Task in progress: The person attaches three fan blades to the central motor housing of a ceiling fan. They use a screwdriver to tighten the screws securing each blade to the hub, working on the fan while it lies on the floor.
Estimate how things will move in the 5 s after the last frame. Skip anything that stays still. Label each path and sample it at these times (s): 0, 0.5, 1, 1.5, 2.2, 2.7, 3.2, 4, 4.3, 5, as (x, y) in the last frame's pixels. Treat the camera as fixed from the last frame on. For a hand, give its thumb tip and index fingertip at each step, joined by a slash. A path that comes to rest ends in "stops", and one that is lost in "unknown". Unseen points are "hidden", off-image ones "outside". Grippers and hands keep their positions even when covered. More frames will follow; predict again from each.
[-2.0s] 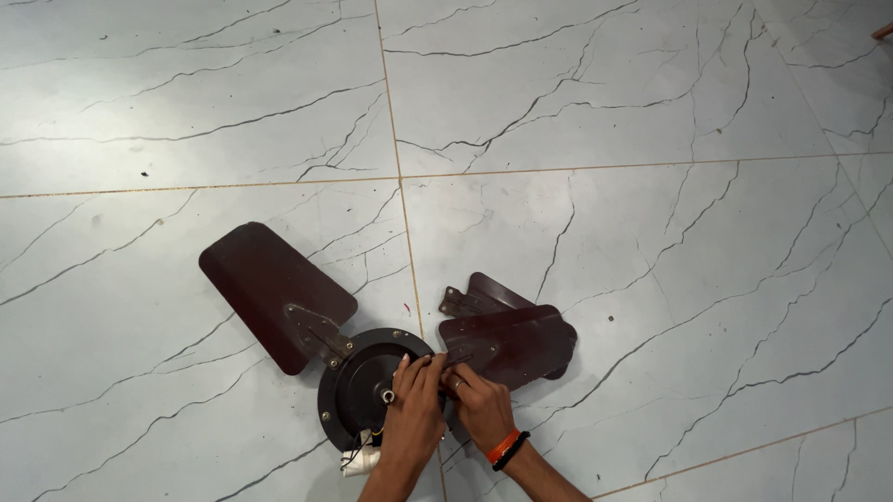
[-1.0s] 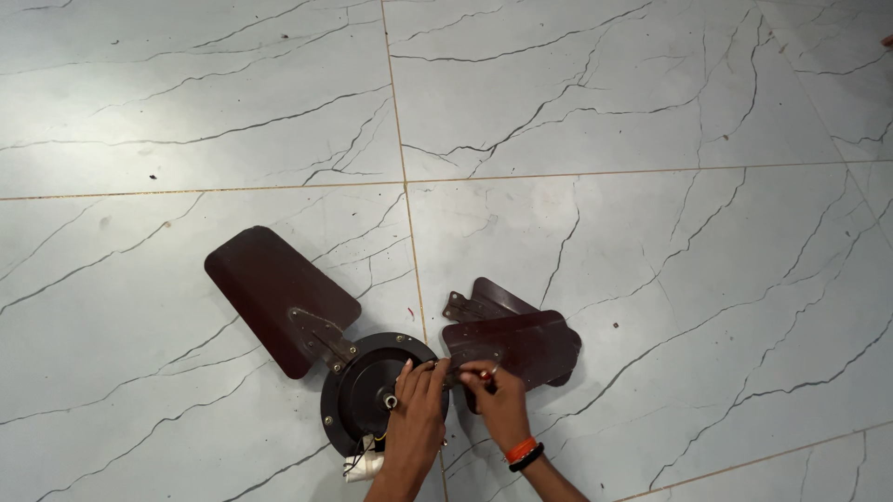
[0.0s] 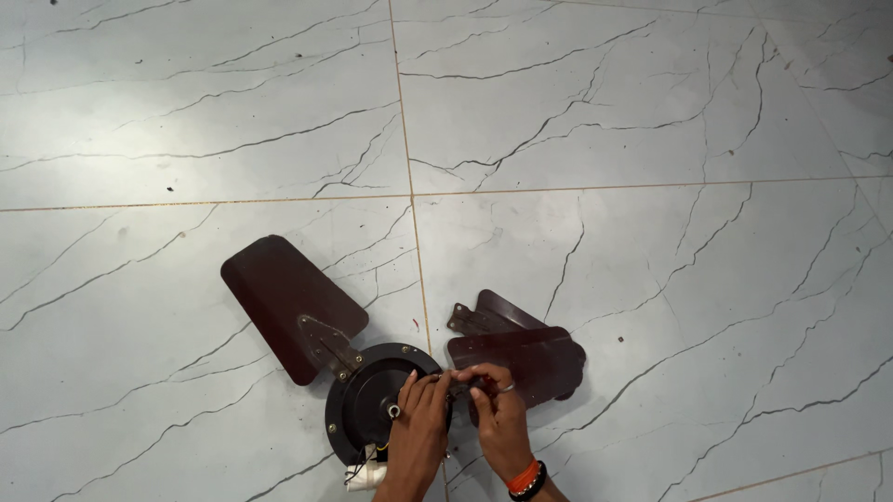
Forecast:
red-handled screwdriver: (479, 383) (479, 393) (469, 391) (471, 391) (472, 388) (476, 391) (465, 388) (454, 389) stops
left hand: (437, 410)/(445, 372) (447, 402)/(449, 370) (440, 406)/(449, 368) (442, 402)/(448, 364) (439, 401)/(448, 362) (446, 396)/(447, 360) stops
right hand: (472, 390)/(470, 370) (469, 396)/(472, 378) (464, 399)/(470, 366) (465, 398)/(471, 369) (463, 395)/(473, 370) (457, 395)/(471, 376) stops

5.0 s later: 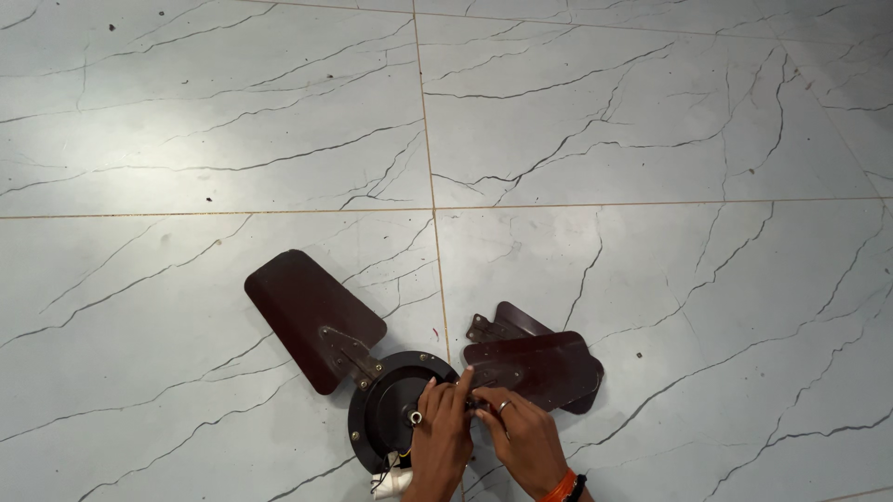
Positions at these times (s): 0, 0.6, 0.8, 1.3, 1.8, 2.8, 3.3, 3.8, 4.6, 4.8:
left hand: (468, 411)/(466, 368) (469, 408)/(464, 365) (458, 410)/(468, 368) (461, 406)/(467, 368) (464, 406)/(468, 369) (456, 419)/(465, 370) (456, 423)/(466, 368) (456, 434)/(465, 366) stops
right hand: (479, 411)/(479, 390) (479, 407)/(483, 383) (476, 406)/(485, 379) (482, 403)/(484, 382) (477, 405)/(485, 384) (474, 399)/(478, 372) (475, 406)/(483, 391) (481, 414)/(474, 396) (481, 400)/(491, 391) (471, 411)/(469, 391)

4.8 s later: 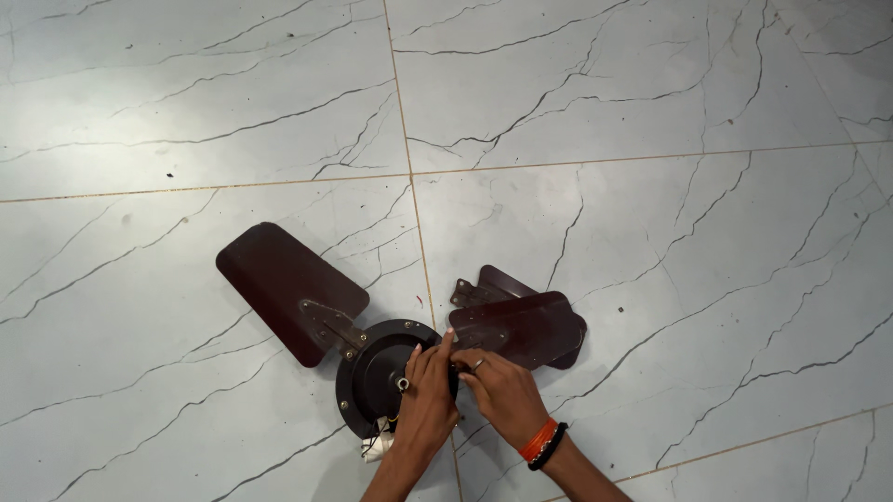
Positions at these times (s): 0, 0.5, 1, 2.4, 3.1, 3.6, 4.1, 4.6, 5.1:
red-handled screwdriver: (462, 368) (463, 366) (465, 360) (457, 361) (454, 352) (457, 345) stops
right hand: (460, 374)/(457, 354) (463, 372)/(467, 363) (460, 364)/(468, 353) (460, 376)/(467, 368) (458, 357)/(467, 358) (479, 362)/(467, 353) (470, 356)/(468, 349) (475, 364)/(468, 360) (460, 349)/(469, 353)

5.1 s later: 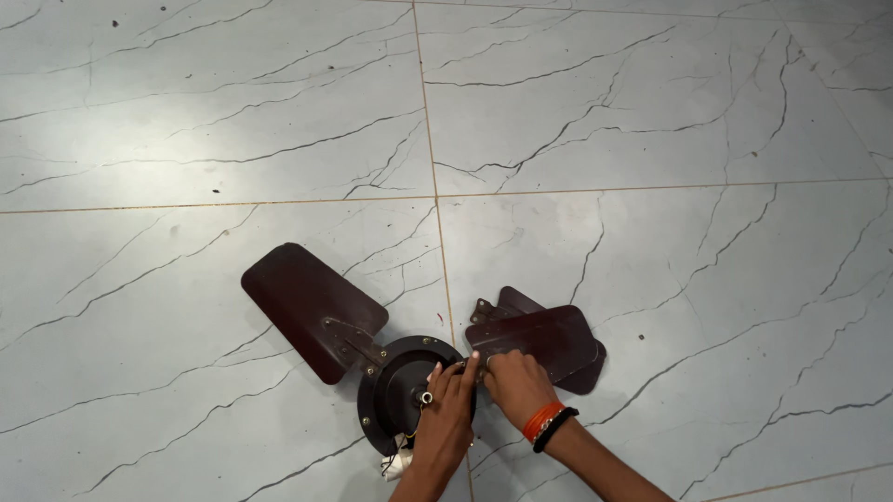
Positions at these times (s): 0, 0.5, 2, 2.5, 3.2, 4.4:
right hand: (488, 374)/(497, 378) (491, 389)/(489, 389) (505, 387)/(487, 375) (497, 392)/(489, 386) (496, 386)/(485, 371) (490, 377)/(489, 364)

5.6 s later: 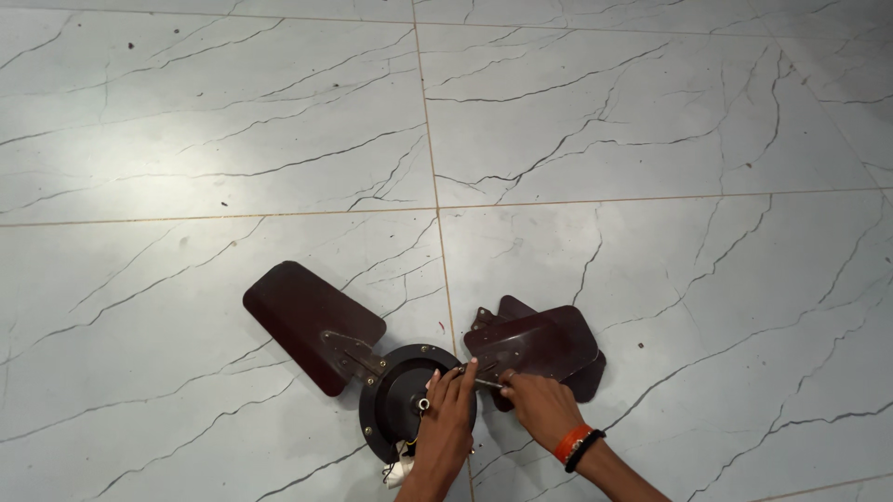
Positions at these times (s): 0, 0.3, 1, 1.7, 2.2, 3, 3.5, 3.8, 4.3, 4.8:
maroon fan blade: (522, 310) (522, 310) (522, 310) (522, 310) (522, 310) (522, 310) (522, 310) (522, 310) (522, 310) (551, 348)
red-handled screwdriver: (500, 386) (507, 382) (497, 392) (480, 391) hidden hidden hidden hidden (483, 360) (516, 349)
left hand: (459, 429)/(470, 364) (457, 424)/(470, 364) (463, 419)/(470, 389) (467, 418)/(468, 396) (463, 430)/(469, 398) (460, 426)/(467, 397) (466, 427)/(472, 392) (450, 443)/(468, 412) (449, 440)/(463, 407) (453, 427)/(462, 394)
right hand: (507, 390)/(507, 387) (518, 391)/(508, 374) (507, 405)/(497, 397) (494, 405)/(483, 390) (500, 409)/(496, 402) (501, 403)/(493, 395) (494, 407)/(490, 398) (495, 388)/(491, 381) (507, 373)/(495, 354) (515, 365)/(521, 345)

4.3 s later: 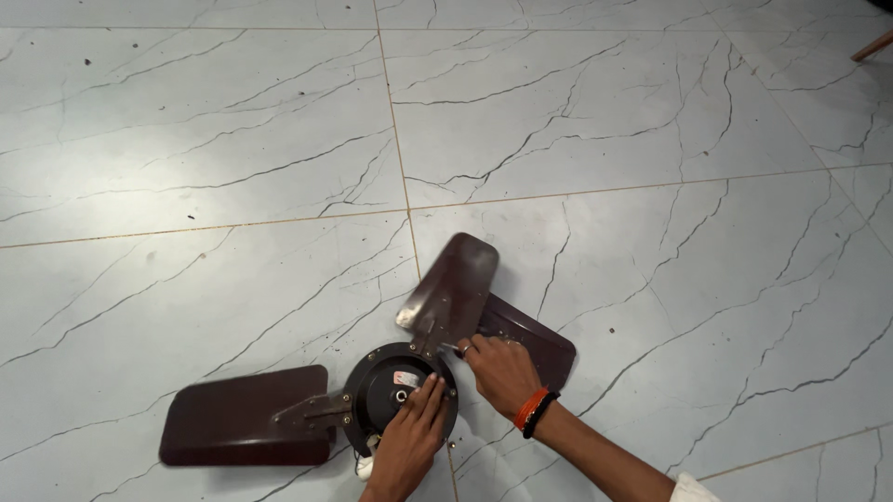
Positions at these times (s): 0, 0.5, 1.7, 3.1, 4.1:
maroon fan blade: (530, 343) (519, 331) (530, 373) (517, 373) (517, 374)
red-handled screwdriver: (458, 350) (489, 338) (472, 338) (466, 395) (463, 387)
left hand: (429, 431)/(441, 398) (432, 417)/(440, 385) (446, 411)/(435, 382) (446, 406)/(435, 377) (434, 406)/(436, 374)
right hand: (481, 361)/(468, 344) (488, 353)/(494, 334) (469, 352)/(479, 323) (460, 409)/(455, 373) (455, 404)/(452, 372)

